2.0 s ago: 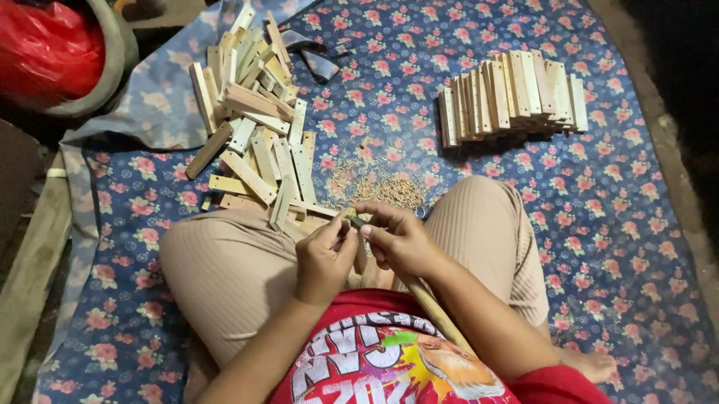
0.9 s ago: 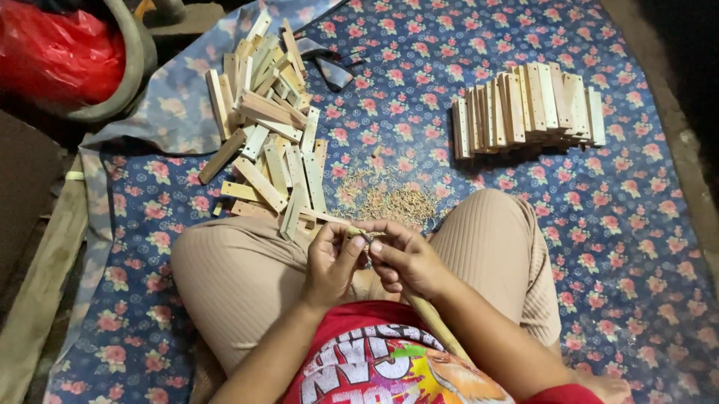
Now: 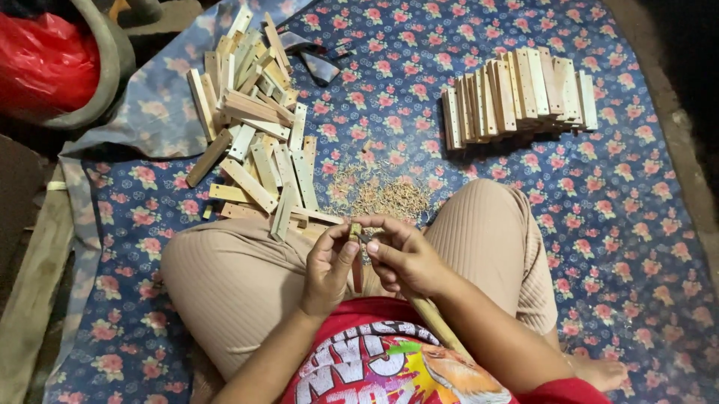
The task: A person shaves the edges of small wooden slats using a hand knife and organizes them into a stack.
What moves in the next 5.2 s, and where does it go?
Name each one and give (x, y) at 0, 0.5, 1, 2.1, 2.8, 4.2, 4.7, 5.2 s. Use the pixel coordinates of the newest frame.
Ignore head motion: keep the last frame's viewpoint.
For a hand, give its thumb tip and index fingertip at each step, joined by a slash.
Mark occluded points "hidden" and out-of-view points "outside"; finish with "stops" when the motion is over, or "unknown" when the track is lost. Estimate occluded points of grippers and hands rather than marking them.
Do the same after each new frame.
knife with long wooden handle: (425, 309) (418, 306) (425, 296) (421, 298) (428, 294) (424, 294) (416, 308) (423, 295)
yellowish wooden slat: (356, 258) (345, 259) (317, 240) (353, 233) (357, 234) (348, 278) (347, 253) (342, 259)
left hand: (353, 244)/(358, 229) (333, 233)/(357, 237) (253, 206)/(289, 231) (355, 234)/(356, 209) (361, 233)/(359, 216) (358, 255)/(344, 240) (352, 244)/(343, 227) (324, 230)/(346, 222)
right hand: (372, 245)/(360, 220) (372, 243)/(361, 217) (380, 232)/(368, 227) (368, 232)/(365, 200) (381, 224)/(369, 203) (383, 230)/(371, 207) (362, 248)/(353, 216) (380, 230)/(367, 207)

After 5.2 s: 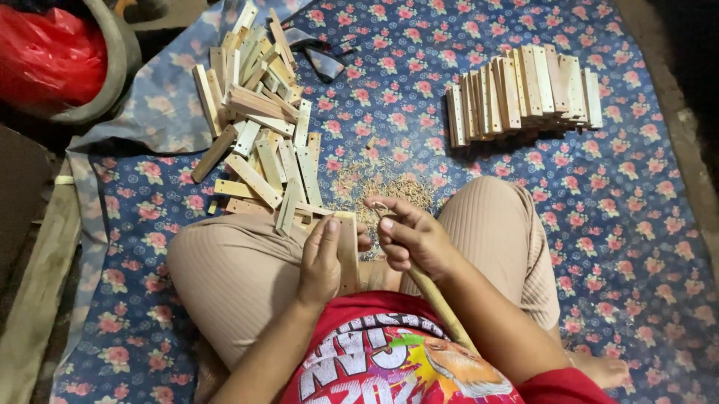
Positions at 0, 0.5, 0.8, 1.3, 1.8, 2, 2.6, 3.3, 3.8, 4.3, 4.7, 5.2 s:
knife with long wooden handle: (428, 288) (421, 295) (441, 270) (494, 249) (516, 190) (526, 196) (444, 212) (462, 290) (433, 306) (428, 315) stops
yellowish wooden slat: (347, 252) (344, 251) (347, 259) (434, 167) (508, 86) stops
pinkish-brown wooden slat: (281, 104) (281, 104) (281, 104) (281, 104) (281, 104) (281, 104) (297, 92) (355, 189) (384, 278) (375, 266) (371, 260) (366, 255)
left hand: (330, 223)/(351, 215) (331, 223)/(356, 234) (335, 233)/(353, 226) (437, 180)/(436, 176) (516, 96)/(495, 96) (435, 101)/(427, 92) (300, 116)/(303, 110) (360, 191)/(357, 181) (364, 240)/(362, 226) (363, 253)/(358, 224) stops
right hand: (386, 223)/(372, 201) (368, 235)/(353, 215) (409, 198)/(403, 181) (466, 195)/(470, 160) (518, 132)/(546, 122) (524, 138)/(548, 120) (436, 212)/(427, 174) (433, 220)/(423, 201) (384, 242)/(374, 214) (376, 254)/(369, 215) stops

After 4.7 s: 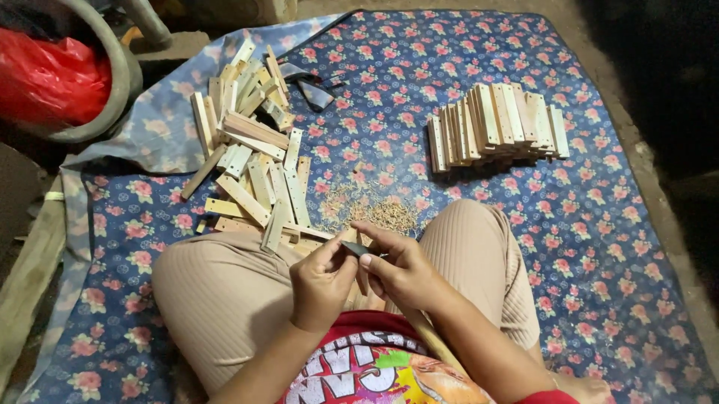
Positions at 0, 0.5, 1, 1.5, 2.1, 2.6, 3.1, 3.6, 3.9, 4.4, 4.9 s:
knife with long wooden handle: (413, 319) (411, 321) (440, 303) (411, 319) (426, 313) (422, 311) (412, 325) (417, 316) (418, 316) (410, 322) (410, 322)
pinkish-brown wooden slat: (358, 265) (353, 258) (353, 258) (344, 252) (340, 272) (346, 278) (349, 267) (351, 268) (336, 276) (339, 276) (342, 274)
left hand: (351, 256)/(345, 229) (348, 259)/(345, 233) (353, 257)/(350, 245) (344, 247)/(346, 241) (351, 256)/(348, 257) (354, 264)/(338, 244) (347, 252)/(352, 238) (339, 248)/(354, 240) (321, 238)/(343, 237) (338, 250)/(345, 254) (342, 246)/(351, 257)
right hand: (365, 261)/(350, 225) (364, 264)/(352, 227) (403, 229)/(392, 208) (365, 257)/(354, 232) (383, 245)/(372, 228) (383, 243)/(373, 225) (362, 264)/(355, 230) (375, 250)/(362, 232) (376, 248)/(365, 224) (363, 263)/(352, 242) (363, 263)/(349, 241)

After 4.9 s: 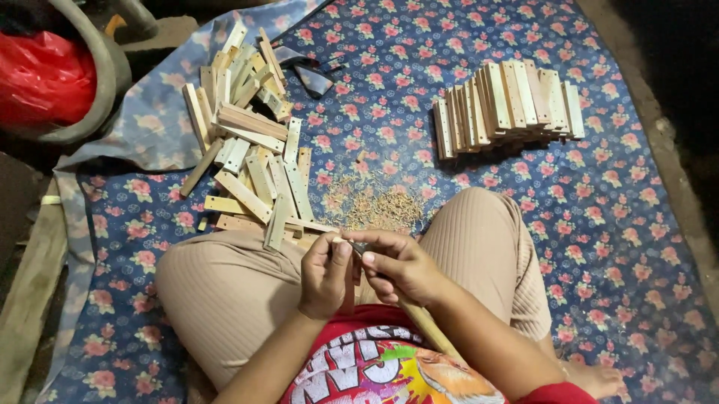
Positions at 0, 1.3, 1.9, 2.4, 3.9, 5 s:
knife with long wooden handle: (418, 316) (442, 288) (419, 310) stops
pinkish-brown wooden slat: (345, 275) (350, 237) (361, 249) (356, 252) (347, 255) (347, 273)
left hand: (346, 242)/(356, 252) (332, 215)/(337, 203) (355, 247)/(363, 241) (356, 251)/(359, 235) (348, 242)/(354, 259) (354, 259)/(350, 244)
right hand: (369, 258)/(353, 236) (405, 205)/(395, 191) (363, 240)/(359, 210) (365, 249)/(357, 217) (368, 253)/(356, 233) (373, 246)/(362, 230)

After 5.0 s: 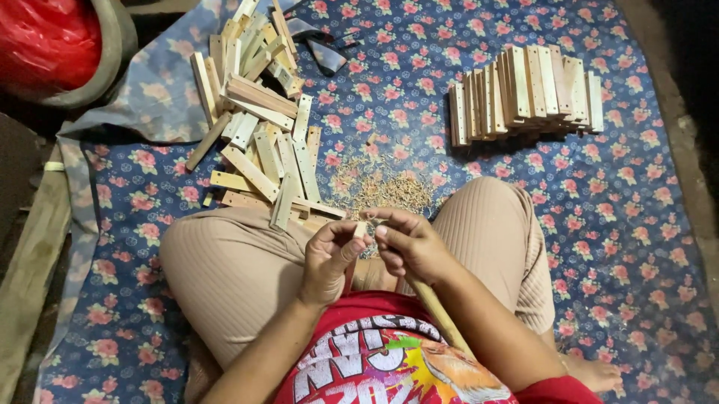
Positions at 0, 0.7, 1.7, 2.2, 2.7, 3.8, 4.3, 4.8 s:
knife with long wooden handle: (428, 300) (424, 303) (521, 225) (569, 173) (574, 174) (440, 295) (426, 312) (433, 313)
pinkish-brown wooden slat: (354, 256) (347, 253) (502, 132) (571, 90) (577, 91) stops
pale whitish wooden slat: (302, 118) (302, 118) (302, 118) (302, 118) (305, 104) (358, 240) (354, 246) (362, 249)
left hand: (363, 242)/(359, 227) (339, 222)/(360, 237) (511, 141)/(501, 140) (474, 171)/(474, 173) (325, 119)/(319, 101) (356, 227)/(353, 217) (352, 249)/(352, 225) (361, 250)/(359, 233)
right hand: (382, 230)/(372, 212) (376, 242)/(363, 221) (509, 165)/(521, 151) (576, 112)/(594, 98) (581, 108)/(620, 88) (390, 234)/(377, 198) (370, 253)/(356, 217) (378, 252)/(368, 214)

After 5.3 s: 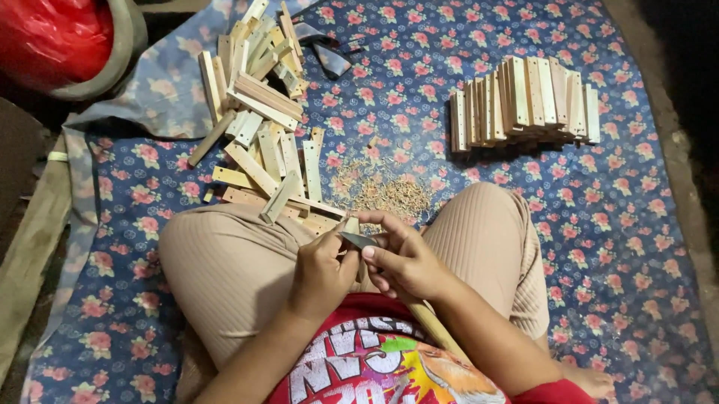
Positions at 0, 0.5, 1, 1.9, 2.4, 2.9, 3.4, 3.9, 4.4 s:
knife with long wooden handle: (419, 311) (430, 293) (417, 312) (421, 310) (421, 308) (421, 307) (437, 292) (452, 285) (432, 301)
pale whitish wooden slat: (354, 247) (338, 257) (342, 260) (346, 256) (346, 263) (345, 258) (355, 253) (369, 233) (356, 230)
left hand: (351, 246)/(353, 224) (339, 231)/(354, 226) (349, 238)/(352, 240) (351, 238)/(351, 223) (353, 238)/(352, 228) (341, 229)/(357, 233) (369, 252)/(366, 261) (339, 239)/(360, 205) (364, 228)/(364, 243)
right hand: (368, 250)/(356, 218) (395, 233)/(380, 210) (369, 253)/(357, 224) (375, 244)/(364, 213) (376, 244)/(361, 218) (376, 242)/(361, 214) (398, 220)/(386, 202) (407, 207)/(408, 187) (386, 226)/(378, 197)

